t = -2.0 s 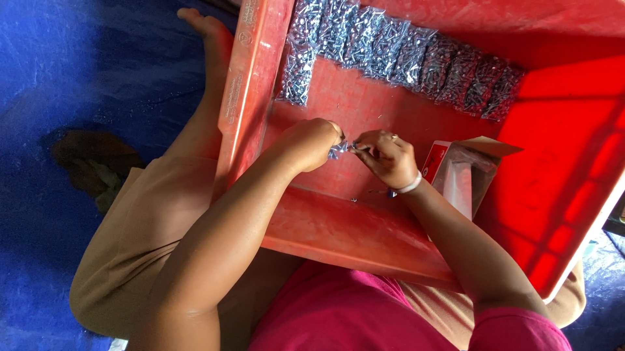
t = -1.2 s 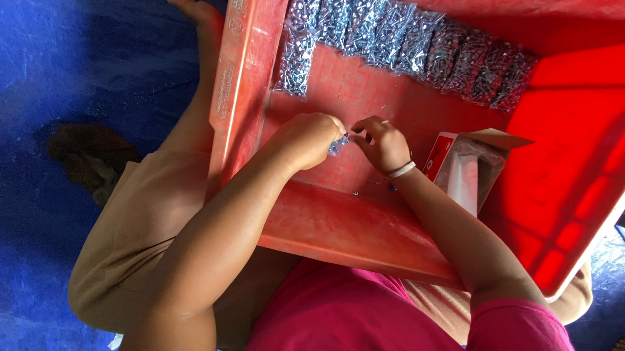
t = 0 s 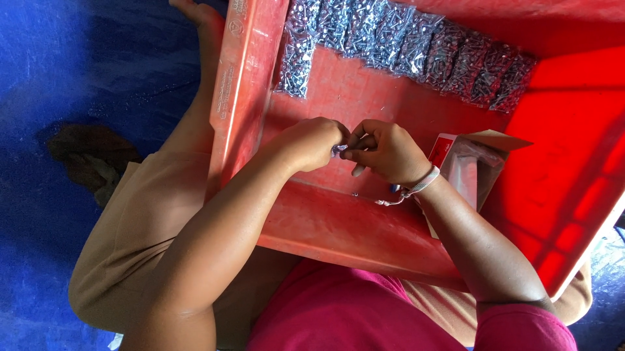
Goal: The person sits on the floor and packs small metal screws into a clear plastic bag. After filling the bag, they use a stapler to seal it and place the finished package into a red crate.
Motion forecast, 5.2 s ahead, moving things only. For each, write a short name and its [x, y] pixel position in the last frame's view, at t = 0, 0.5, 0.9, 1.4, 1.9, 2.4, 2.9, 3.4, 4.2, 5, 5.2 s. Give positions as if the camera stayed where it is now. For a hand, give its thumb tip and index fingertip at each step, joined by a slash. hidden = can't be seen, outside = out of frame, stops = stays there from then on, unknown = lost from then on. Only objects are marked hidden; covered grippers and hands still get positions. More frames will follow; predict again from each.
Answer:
small metal screw: hidden hidden [355, 144] [344, 153] hidden hidden hidden hidden hidden hidden hidden
small metal screw: hidden hidden hidden hidden hidden hidden [355, 138] [351, 156] hidden hidden hidden
left hand: [325, 153]/[338, 156] [325, 147]/[339, 145] [331, 146]/[343, 143] [324, 149]/[336, 146] [322, 144]/[336, 141] [322, 144]/[341, 140] [326, 145]/[344, 140] [324, 155]/[334, 146] [326, 148]/[339, 145] [320, 153]/[328, 154] [320, 153]/[334, 149]
right hand: [344, 156]/[347, 145] [350, 146]/[347, 136] [349, 152]/[348, 146] [347, 161]/[340, 148] [350, 129]/[345, 119] [353, 138]/[350, 139] [348, 142]/[348, 137] [357, 157]/[353, 149] [346, 145]/[341, 134] [345, 151]/[348, 153] [342, 156]/[344, 159]

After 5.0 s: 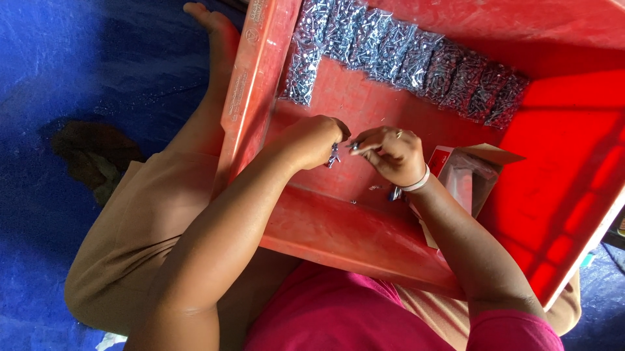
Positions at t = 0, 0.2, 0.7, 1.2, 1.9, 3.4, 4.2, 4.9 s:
small clear plastic bag of screws: [334, 155] [335, 155] [334, 154] [338, 155] [349, 153] [388, 153] [383, 150] [397, 153]
left hand: [324, 151]/[333, 152] [325, 151]/[338, 148] [323, 145]/[335, 146] [328, 148]/[337, 154] [341, 148]/[343, 150] [371, 150]/[378, 150] [374, 150]/[367, 162] [385, 152]/[378, 160]
right hand: [350, 149]/[353, 151] [347, 153]/[349, 156] [358, 139]/[348, 146] [353, 145]/[347, 144] [356, 155]/[366, 156] [398, 159]/[398, 161] [389, 164]/[391, 156] [416, 162]/[411, 167]

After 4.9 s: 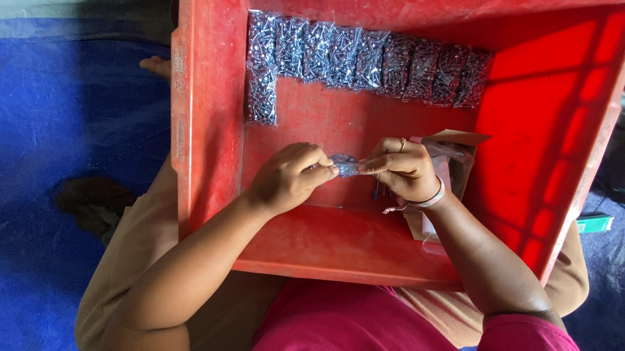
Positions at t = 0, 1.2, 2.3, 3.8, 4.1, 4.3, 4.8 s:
small clear plastic bag of screws: [345, 165] [342, 162] [340, 162] [361, 161] [356, 167] [356, 169] [358, 175]
left hand: [331, 165]/[327, 175] [332, 166]/[334, 165] [334, 172]/[338, 170] [344, 169]/[355, 161] [340, 168]/[348, 167] [342, 176]/[345, 179] [343, 181]/[342, 188]
right hand: [364, 170]/[363, 175] [370, 167]/[360, 169] [346, 177]/[348, 165] [382, 180]/[366, 177] [386, 185]/[368, 182] [383, 185]/[371, 183] [388, 193]/[370, 191]

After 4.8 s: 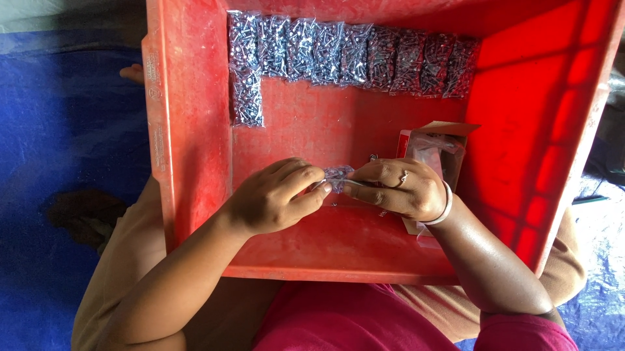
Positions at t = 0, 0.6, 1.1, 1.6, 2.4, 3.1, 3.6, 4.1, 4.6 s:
small clear plastic bag of screws: [337, 177] [333, 170] [328, 166] [330, 163] [332, 159] [336, 165] [337, 165] [331, 159] [325, 156]
blue and silver stapler: hidden hidden hidden hidden hidden [374, 186] [383, 146] [397, 178] [373, 186]
left hand: [322, 184]/[322, 191] [317, 171]/[322, 173] [318, 172]/[324, 171] [320, 172]/[321, 172] [321, 168]/[324, 171] [319, 165]/[322, 168] [323, 166]/[323, 170] [324, 161]/[324, 167] [318, 164]/[324, 171]
right hand: [366, 195]/[350, 193] [361, 190]/[345, 189] [330, 179]/[330, 161] [342, 171]/[344, 166] [346, 170]/[347, 168] [365, 176]/[380, 171] [384, 137]/[378, 141] [367, 195]/[370, 175] [351, 193]/[366, 172]

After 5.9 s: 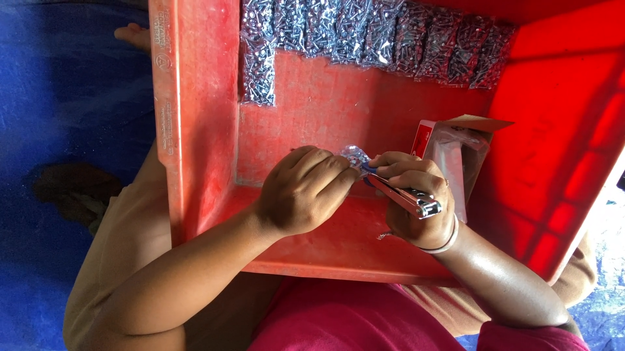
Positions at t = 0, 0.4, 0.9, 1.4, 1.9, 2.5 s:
small clear plastic bag of screws: [354, 158] [355, 158] [360, 164] [356, 165] [370, 166] [364, 160]
blue and silver stapler: [400, 191] [403, 190] [444, 185] [390, 188] [401, 198] [407, 171]
right hand: [379, 184]/[392, 181] [380, 186]/[395, 180] [413, 198]/[446, 168] [380, 171]/[383, 178] [388, 174]/[397, 189] [391, 166]/[400, 162]

